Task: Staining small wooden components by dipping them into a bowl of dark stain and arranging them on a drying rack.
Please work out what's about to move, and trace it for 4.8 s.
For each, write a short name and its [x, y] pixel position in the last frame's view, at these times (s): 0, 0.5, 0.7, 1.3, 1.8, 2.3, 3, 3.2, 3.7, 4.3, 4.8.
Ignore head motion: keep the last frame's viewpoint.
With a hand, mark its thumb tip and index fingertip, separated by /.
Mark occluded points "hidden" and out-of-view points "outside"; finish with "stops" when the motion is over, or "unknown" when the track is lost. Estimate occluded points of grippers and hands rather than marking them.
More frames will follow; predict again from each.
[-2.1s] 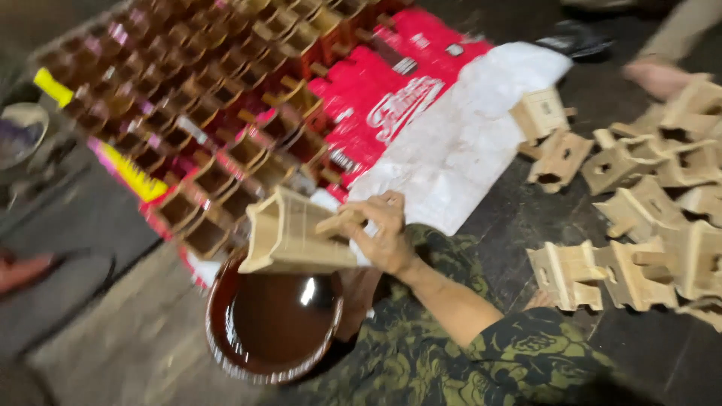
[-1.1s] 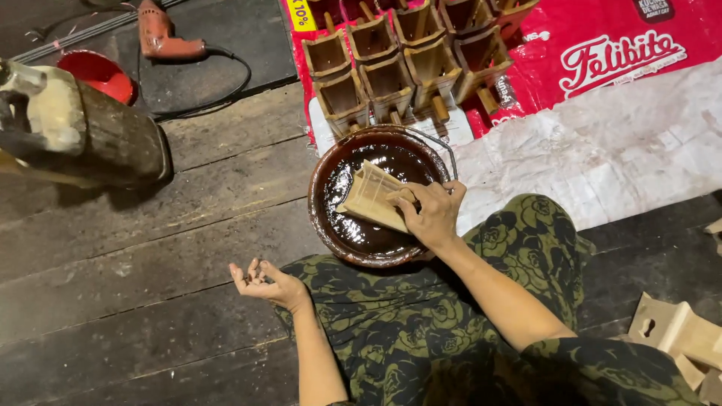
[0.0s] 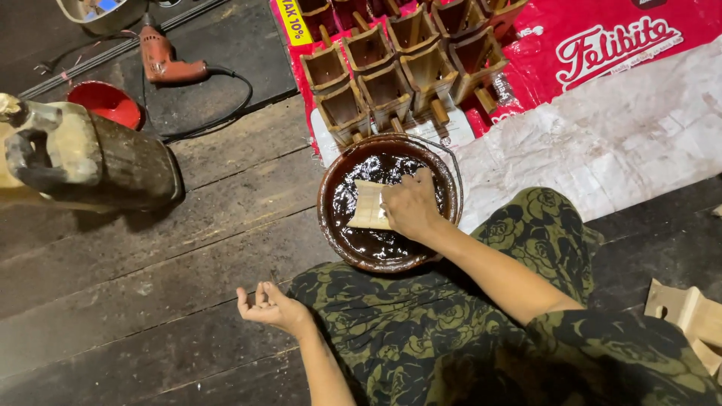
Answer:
wooden box with peg handle: [372, 205] [370, 219] [373, 205] [392, 194] [394, 197] [380, 194] [397, 197] [400, 198] [407, 196] [404, 193] [404, 200]
left hand: [264, 285]/[242, 296] [284, 287]/[261, 292] [300, 268]/[278, 268] [357, 222]/[343, 224] [355, 213]/[354, 222] [377, 210]/[347, 216] [390, 214]/[359, 216] [393, 220]/[360, 219] [407, 246]/[389, 229] [389, 235]/[357, 229] [393, 240]/[368, 235]
right hand: [385, 204]/[390, 203] [389, 204]/[385, 210] [388, 202]/[392, 204] [418, 202]/[423, 195] [432, 207]/[437, 199] [439, 215]/[444, 198] [448, 204]/[452, 188] [437, 195]/[445, 175] [424, 192]/[429, 161] [431, 195]/[450, 165] [429, 207]/[452, 177]

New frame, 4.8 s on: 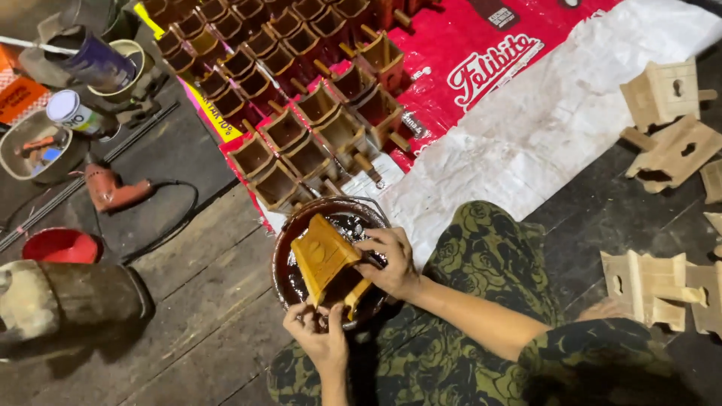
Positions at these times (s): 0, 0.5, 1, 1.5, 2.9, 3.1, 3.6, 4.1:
left hand: [333, 304]/[309, 307] [331, 310]/[298, 310] [322, 306]/[287, 304] [331, 308]/[303, 306] [333, 306]/[304, 303] [333, 307]/[304, 305] [331, 302]/[301, 302] [336, 309]/[299, 309]
right hand: [351, 266]/[362, 233] [344, 264]/[351, 241] [336, 261]/[345, 244] [344, 265]/[351, 248] [349, 258]/[356, 243] stops

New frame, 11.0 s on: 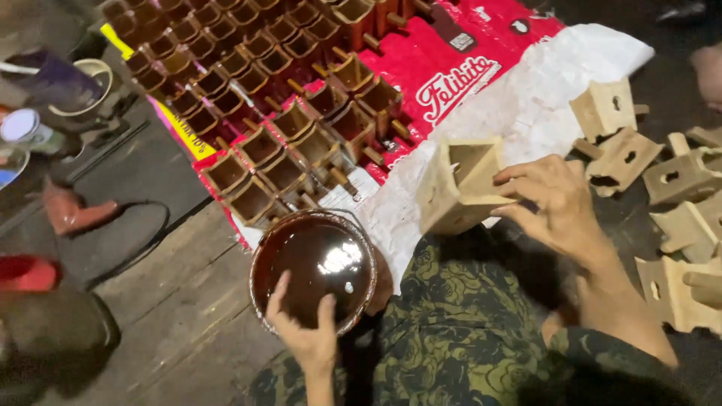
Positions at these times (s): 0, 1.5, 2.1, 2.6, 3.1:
wooden box with peg handle: [463, 184] hidden [305, 297] stops
right hand: [491, 212]/[496, 192] [625, 134]/outside [429, 207]/[445, 166] [432, 221]/[428, 192] [375, 292]/[361, 246]

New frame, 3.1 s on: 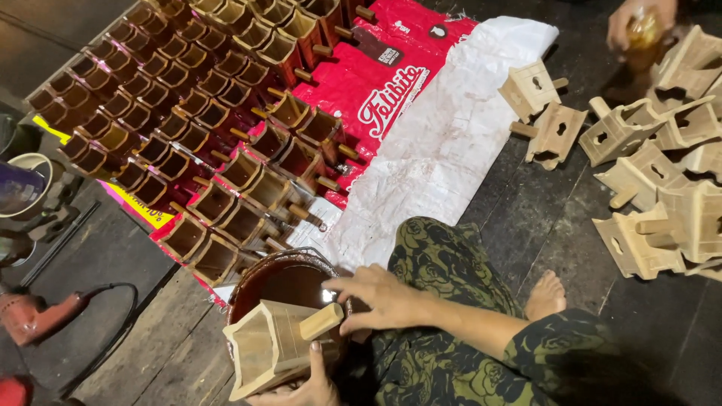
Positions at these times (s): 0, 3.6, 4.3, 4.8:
wooden box with peg handle: [274, 347] [297, 331] [290, 316] [289, 322]
right hand: [342, 332]/[320, 287] [314, 334]/[312, 318] [314, 310]/[323, 324] [309, 322]/[306, 309]

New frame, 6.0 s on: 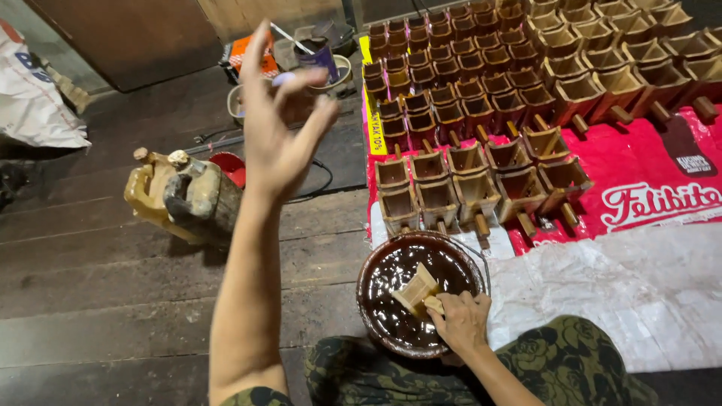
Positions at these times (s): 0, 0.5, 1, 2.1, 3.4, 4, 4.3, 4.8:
wooden box with peg handle: [416, 290] [410, 283] [405, 284] [409, 280] [413, 267] [420, 278] stops
left hand: [341, 99]/[268, 29] [298, 344]/[320, 321] [302, 343]/[327, 318] [365, 308]/[356, 299] [404, 283]/[374, 282] [413, 293]/[384, 286] stops
right hand: [429, 310]/[439, 300] [421, 306]/[431, 294] [418, 287]/[423, 284] [423, 288]/[427, 277] [442, 306]/[452, 294] [452, 290]/[457, 279] [445, 275]/[457, 255] [444, 269]/[448, 253]

